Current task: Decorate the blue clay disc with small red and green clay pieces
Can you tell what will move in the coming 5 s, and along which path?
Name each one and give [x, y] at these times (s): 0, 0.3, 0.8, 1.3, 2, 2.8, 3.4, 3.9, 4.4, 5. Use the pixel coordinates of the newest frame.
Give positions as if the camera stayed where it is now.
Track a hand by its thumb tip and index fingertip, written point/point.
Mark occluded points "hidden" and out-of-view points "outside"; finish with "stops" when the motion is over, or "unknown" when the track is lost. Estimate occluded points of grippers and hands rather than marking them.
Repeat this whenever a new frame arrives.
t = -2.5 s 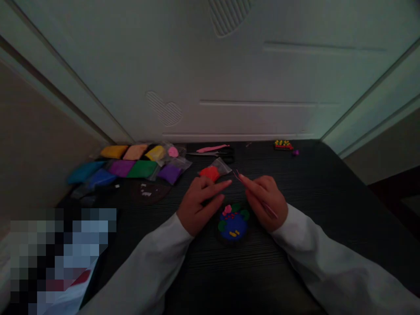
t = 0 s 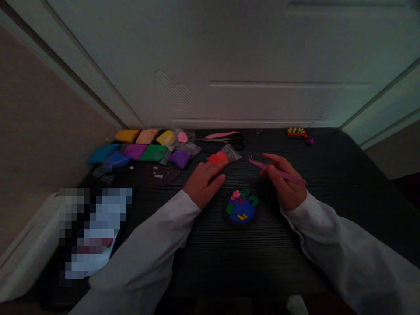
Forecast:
pink curved-tip tweezers: [278, 171] [283, 173] [284, 188] [280, 201] [274, 201] [275, 202] [274, 202] [274, 201] [278, 184] [282, 166]
left hand: [224, 178]/[228, 163] [227, 183]/[229, 178] [230, 187]/[228, 185] [229, 184]/[230, 183] [229, 184]/[229, 184] [229, 184]/[229, 184] [229, 184]/[229, 184] [229, 184]/[229, 184] [229, 184]/[229, 183] [231, 188]/[233, 188]
right hand: [269, 168]/[263, 155] [269, 171]/[266, 167] [265, 198]/[262, 193] [261, 208]/[256, 208] stops

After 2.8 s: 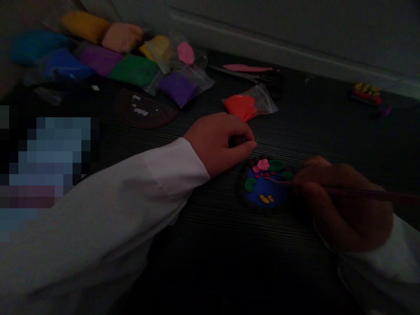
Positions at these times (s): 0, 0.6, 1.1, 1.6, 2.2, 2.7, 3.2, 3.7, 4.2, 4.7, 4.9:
pink curved-tip tweezers: [349, 192] [348, 192] [350, 190] [365, 162] [382, 130] [388, 144] [379, 140] [374, 144] [369, 145] [373, 140] [368, 140]
left hand: [255, 146]/[252, 147] [254, 147]/[252, 147] [255, 147]/[252, 147] [254, 146]/[252, 146] [257, 154]/[256, 153] [259, 156]/[266, 152] [271, 153]/[274, 148] [279, 138]/[281, 151] [284, 143]/[282, 156] [284, 169]/[284, 151] [284, 177]/[287, 158]

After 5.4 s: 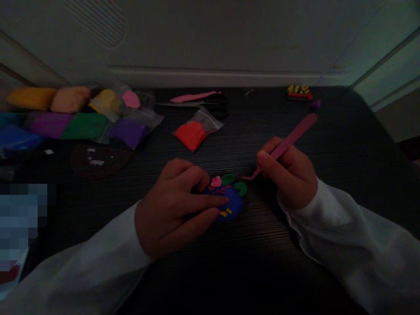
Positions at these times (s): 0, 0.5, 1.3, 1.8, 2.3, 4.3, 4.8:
pink curved-tip tweezers: [283, 147] [282, 147] [280, 150] [283, 148] [270, 155] [259, 149] [259, 149]
left hand: [215, 209]/[231, 200] [216, 213]/[233, 203] [219, 214]/[234, 202] [219, 215]/[234, 202] [220, 215]/[233, 202] [184, 161]/[193, 164] [185, 161]/[195, 164]
right hand: [260, 155]/[260, 165] [259, 157]/[259, 167] [257, 160]/[257, 171] [259, 156]/[260, 167] [256, 153]/[248, 147] unknown

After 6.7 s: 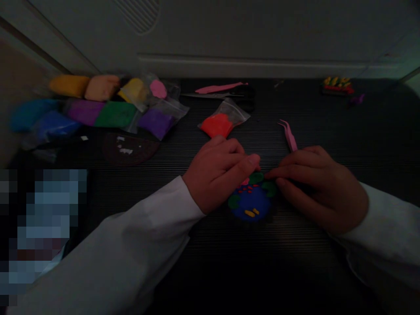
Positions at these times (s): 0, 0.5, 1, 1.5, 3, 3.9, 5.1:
left hand: [255, 160]/[263, 170] [258, 162]/[261, 172] [255, 194]/[262, 167] [240, 207]/[256, 205] [243, 206]/[253, 202] [236, 172]/[244, 166] [237, 171]/[246, 168]
right hand: [282, 184]/[268, 179] [280, 185]/[267, 181] [290, 181]/[275, 179] [289, 183]/[272, 180] [288, 184]/[273, 183] [259, 192]/[258, 167] [255, 195]/[253, 167]

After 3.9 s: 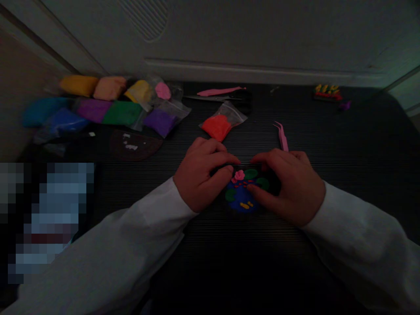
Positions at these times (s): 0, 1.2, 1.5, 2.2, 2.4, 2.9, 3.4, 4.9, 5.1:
left hand: [233, 167]/[240, 163] [234, 166]/[242, 165] [228, 162]/[235, 170] [230, 164]/[232, 174] [230, 166]/[237, 171] [234, 170]/[243, 170] [236, 171]/[246, 170] [236, 164]/[243, 160] [243, 173]/[243, 146]
right hand: [253, 186]/[253, 164] [250, 189]/[249, 164] [249, 188]/[249, 165] [250, 189]/[250, 165] [249, 189]/[249, 164] [249, 188]/[249, 165] [249, 188]/[249, 164] [276, 167]/[270, 155] [287, 151]/[280, 143]

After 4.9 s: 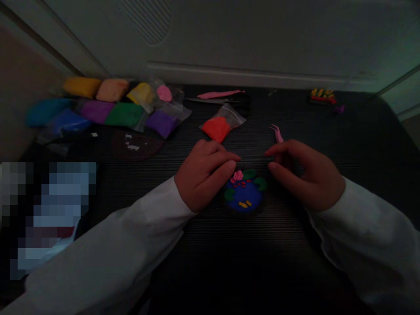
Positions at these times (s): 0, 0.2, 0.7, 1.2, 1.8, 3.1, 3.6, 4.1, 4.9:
left hand: [234, 165]/[241, 161] [241, 173]/[241, 148] [236, 230]/[222, 164] [238, 223]/[219, 166] [238, 218]/[224, 165] [230, 217]/[217, 164] [228, 213]/[213, 161] [226, 213]/[213, 162] [227, 210]/[212, 162]
right hand: [273, 167]/[267, 156] [283, 152]/[277, 144] [301, 131]/[296, 124] [303, 131]/[298, 123] [301, 131]/[298, 123] stops

